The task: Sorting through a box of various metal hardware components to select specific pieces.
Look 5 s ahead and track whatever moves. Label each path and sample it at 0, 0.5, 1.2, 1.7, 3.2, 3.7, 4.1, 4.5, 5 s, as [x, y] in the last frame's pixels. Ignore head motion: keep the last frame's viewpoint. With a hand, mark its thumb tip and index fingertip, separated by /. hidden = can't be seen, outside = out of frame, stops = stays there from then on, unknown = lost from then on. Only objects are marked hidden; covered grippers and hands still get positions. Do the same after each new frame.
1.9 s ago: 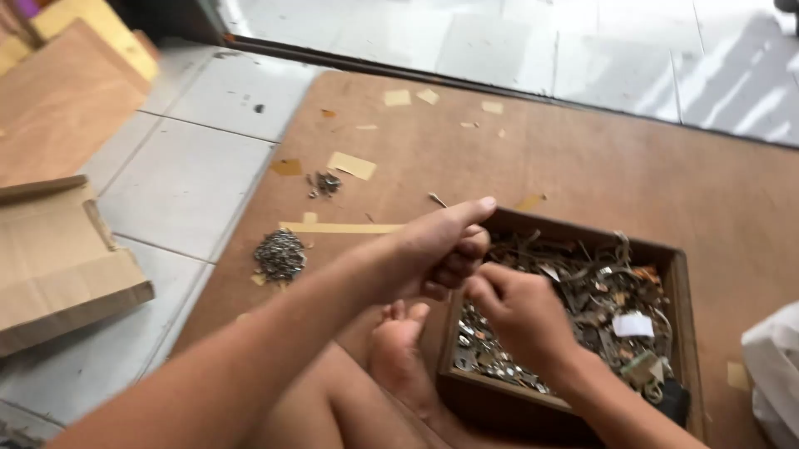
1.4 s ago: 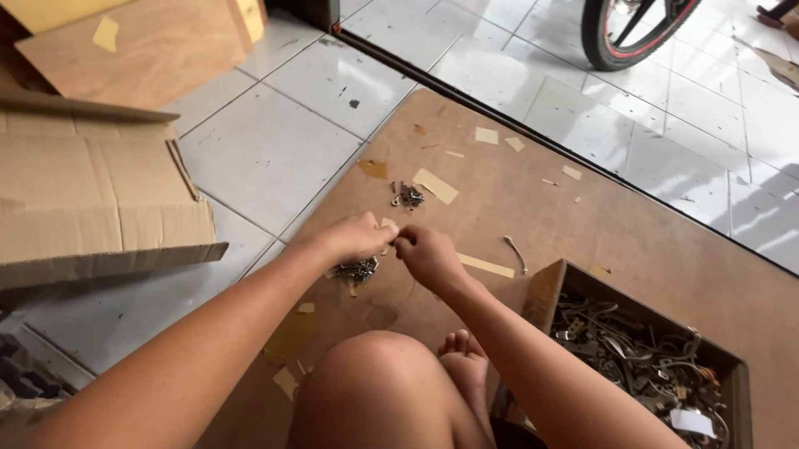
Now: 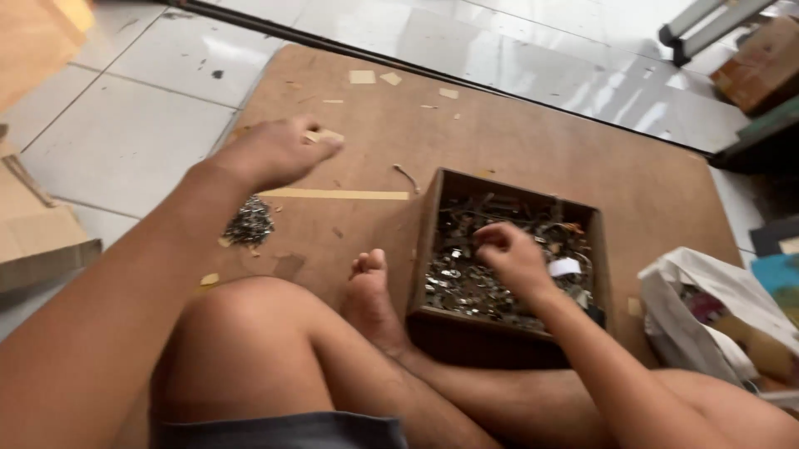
left hand: [344, 146]/[319, 131] [438, 244]/[407, 204] [422, 237]/[407, 243] [445, 232]/[421, 228] [463, 184]/[493, 210] [461, 184]/[491, 209] [452, 177]/[484, 200] [449, 175]/[483, 197] [444, 178]/[480, 199]
right hand: [478, 252]/[475, 232] [489, 265]/[489, 252] [463, 320]/[452, 287] [480, 286]/[476, 270] [516, 248]/[507, 248] [522, 241]/[522, 239] [480, 310]/[478, 293] [518, 255]/[517, 242] [486, 288]/[494, 286]

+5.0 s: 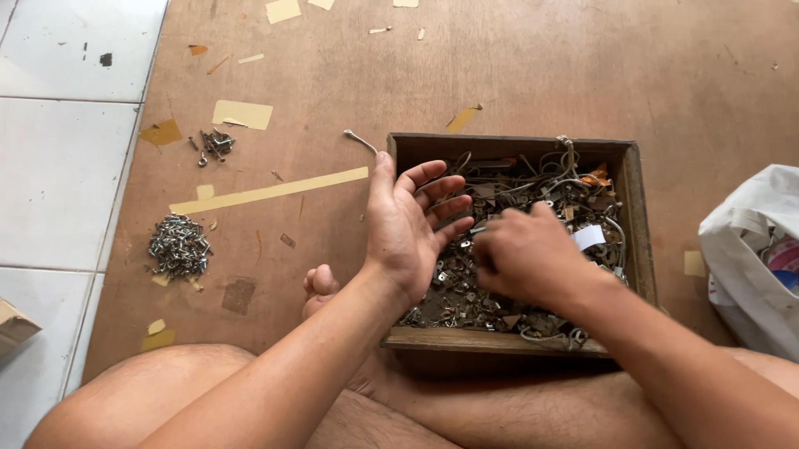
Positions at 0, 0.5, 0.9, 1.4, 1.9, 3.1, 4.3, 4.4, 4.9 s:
left hand: [378, 154]/[440, 167] [374, 154]/[443, 165] [374, 152]/[441, 162] [362, 143]/[430, 150] [364, 146]/[428, 154] [433, 180]/[427, 216] [459, 274]/[472, 271] [473, 283]/[516, 270] [454, 293]/[468, 296]
right hand: [475, 271]/[486, 266] [456, 293]/[472, 283] [448, 268]/[457, 261] [456, 283]/[454, 281] [462, 235]/[463, 248] [560, 295]/[555, 296] [550, 315]/[561, 299] [560, 317]/[576, 307] [529, 301]/[541, 292]

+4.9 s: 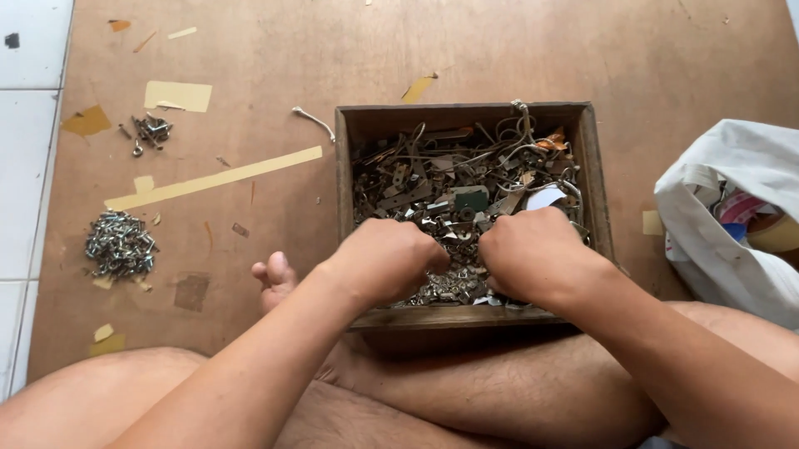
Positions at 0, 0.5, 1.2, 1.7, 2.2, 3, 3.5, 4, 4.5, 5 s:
dark green rectangular piece: [469, 200] [469, 200] [469, 200] [469, 200] [469, 200] [469, 200] [477, 219] [484, 238] hidden hidden
left hand: [422, 272]/[436, 274] [409, 244]/[415, 249] [433, 184]/[441, 193] [388, 144]/[412, 167] [390, 155]/[426, 176] [387, 165]/[415, 188] [414, 171]/[410, 210] [405, 266]/[403, 273] [426, 263]/[451, 249] [435, 273]/[472, 261]
right hand: [497, 275]/[509, 265] [455, 283]/[471, 271] [488, 238]/[480, 238] [408, 258]/[413, 262] [452, 194]/[455, 188] [443, 255]/[441, 254] [466, 236]/[451, 222] [485, 219]/[469, 191] [513, 237]/[486, 246] [553, 243]/[535, 265]

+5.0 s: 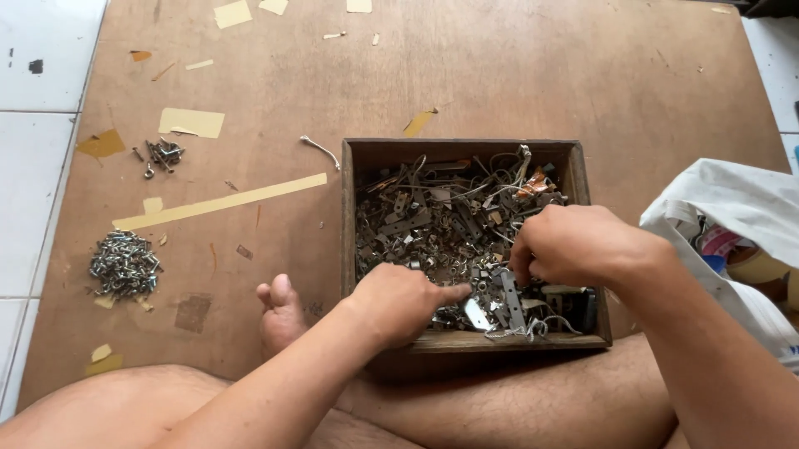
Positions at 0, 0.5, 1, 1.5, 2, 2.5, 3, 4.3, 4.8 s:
left hand: [426, 292]/[461, 281] [427, 231]/[448, 232] [399, 198]/[419, 214] [383, 194]/[422, 208] [378, 191]/[418, 204] [395, 203]/[421, 218] [396, 202]/[419, 215] [396, 204]/[408, 220] [398, 201]/[408, 218]
right hand: [538, 264]/[521, 285] [458, 256]/[459, 250] [460, 200]/[466, 212] [452, 273]/[461, 269] [456, 250]/[461, 250] [459, 278]/[458, 275] [440, 277]/[452, 273] [452, 282]/[454, 286] [469, 257]/[448, 259]

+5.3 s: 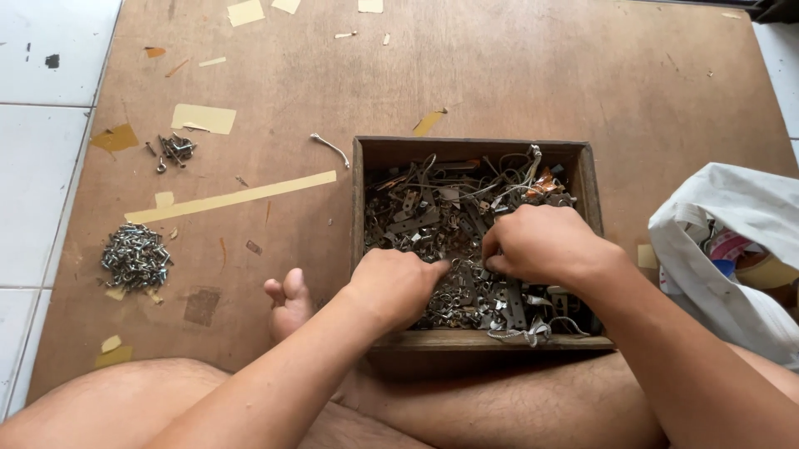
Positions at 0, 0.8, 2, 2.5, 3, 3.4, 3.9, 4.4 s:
left hand: [422, 273]/[435, 269] [413, 195]/[416, 194] [435, 225]/[451, 217] [423, 219]/[438, 216] [429, 214]/[437, 217] [424, 212]/[435, 219] [420, 209]/[431, 227] [417, 208]/[410, 226]
right hand: [495, 261]/[491, 261] [454, 258]/[472, 265] [494, 285]/[488, 288] [476, 289]/[489, 282] [476, 235]/[478, 234] [467, 292]/[477, 289] [469, 205]/[458, 205] [466, 248]/[464, 244]

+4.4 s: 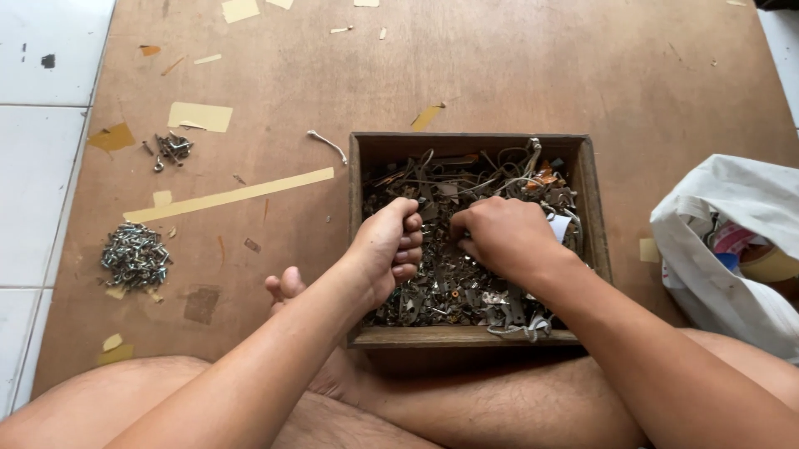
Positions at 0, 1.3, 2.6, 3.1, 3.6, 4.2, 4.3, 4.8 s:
left hand: [416, 205]/[409, 223] [409, 266]/[412, 272] [424, 202]/[437, 203] [403, 275]/[413, 259] [394, 194]/[409, 199] [394, 183]/[411, 185] [393, 181]/[413, 183] [391, 177]/[412, 176]
right hand: [466, 244]/[464, 240] [477, 266]/[466, 260] [477, 229]/[461, 199] [470, 219]/[459, 195] [462, 240]/[445, 216] [467, 188]/[463, 172] [460, 222]/[462, 214] [449, 203]/[448, 197]

